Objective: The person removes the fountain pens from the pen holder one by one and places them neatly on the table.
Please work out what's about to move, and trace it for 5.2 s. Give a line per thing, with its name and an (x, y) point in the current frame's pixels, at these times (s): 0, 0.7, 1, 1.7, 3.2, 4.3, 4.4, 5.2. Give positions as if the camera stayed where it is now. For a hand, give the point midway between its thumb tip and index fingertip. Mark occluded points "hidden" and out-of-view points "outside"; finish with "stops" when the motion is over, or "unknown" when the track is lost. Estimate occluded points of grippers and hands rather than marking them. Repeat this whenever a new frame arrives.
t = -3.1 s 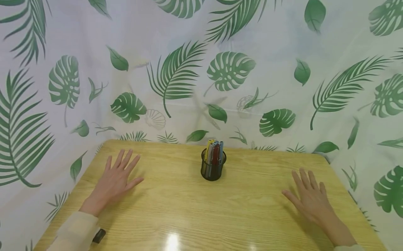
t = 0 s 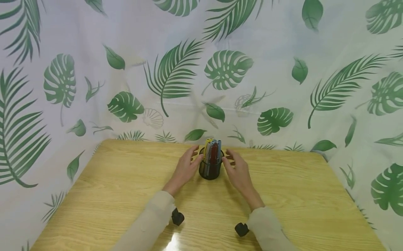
black mesh pen holder: (210, 167) (210, 166) (210, 166) (204, 171) (186, 188) (179, 195) stops
blue fountain pen: (219, 151) (219, 151) (219, 151) (212, 156) (194, 171) (187, 178) stops
left hand: (207, 147) (210, 148) (210, 148) (205, 152) (187, 166) (179, 173) stops
right hand: (229, 151) (226, 151) (226, 152) (220, 155) (202, 170) (195, 174) (195, 173) (194, 167)

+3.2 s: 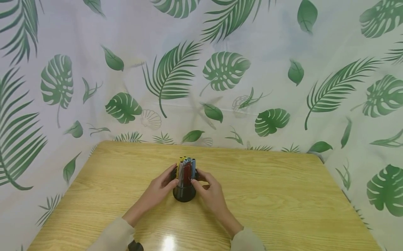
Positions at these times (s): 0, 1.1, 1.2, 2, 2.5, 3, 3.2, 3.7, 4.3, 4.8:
black mesh pen holder: (184, 188) (177, 195) stops
blue fountain pen: (193, 172) (185, 178) (185, 178) (185, 179) (185, 180) (186, 177) (188, 175) (194, 172) (203, 168) (219, 166)
left hand: (185, 167) (177, 173) stops
right hand: (201, 171) (193, 175) (193, 173) (192, 167) (190, 167) (193, 165) (196, 163) (206, 158) (218, 156) (231, 155)

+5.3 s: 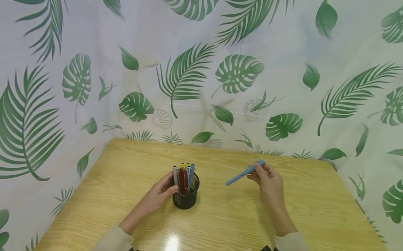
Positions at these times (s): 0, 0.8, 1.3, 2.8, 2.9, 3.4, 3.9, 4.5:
blue fountain pen: (246, 173) (248, 180) (237, 186) (216, 196) (215, 196) (214, 200) stops
right hand: (255, 161) (257, 167) (247, 171) (225, 177) (224, 178) (221, 180) stops

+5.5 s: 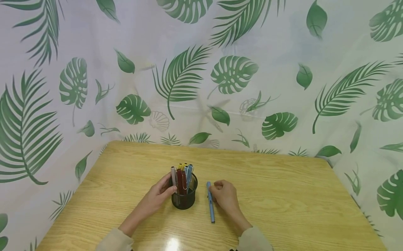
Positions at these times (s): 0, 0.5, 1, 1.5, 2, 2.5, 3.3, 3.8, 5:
blue fountain pen: (189, 176) (189, 176) (189, 176) (189, 176) (189, 176) (193, 171) (212, 164) (238, 160) (258, 174)
right hand: (218, 181) (213, 174) (203, 167) (198, 165) (195, 167) (201, 161) (225, 155) (251, 152) (267, 162)

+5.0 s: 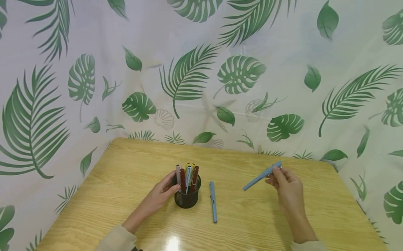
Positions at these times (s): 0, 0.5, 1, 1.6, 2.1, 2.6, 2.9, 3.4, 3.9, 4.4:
blue fountain pen: (263, 176) (255, 183) (246, 189) (238, 195) (233, 198) (227, 200) (225, 201) (222, 203) stops
right hand: (272, 164) (263, 170) (254, 173) (246, 177) (240, 180) (235, 181) (232, 182) (229, 183) stops

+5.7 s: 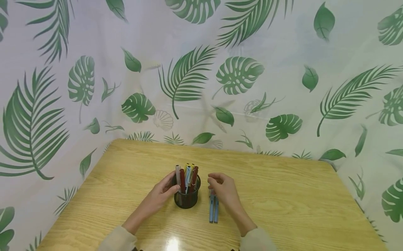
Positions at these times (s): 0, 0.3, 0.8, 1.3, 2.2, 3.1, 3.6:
dark red fountain pen: (194, 178) (194, 178) (194, 178) (194, 179) (201, 176) (233, 169) (255, 172)
right hand: (215, 173) (208, 169) (200, 168) (200, 169) (213, 163) (247, 159) (267, 161)

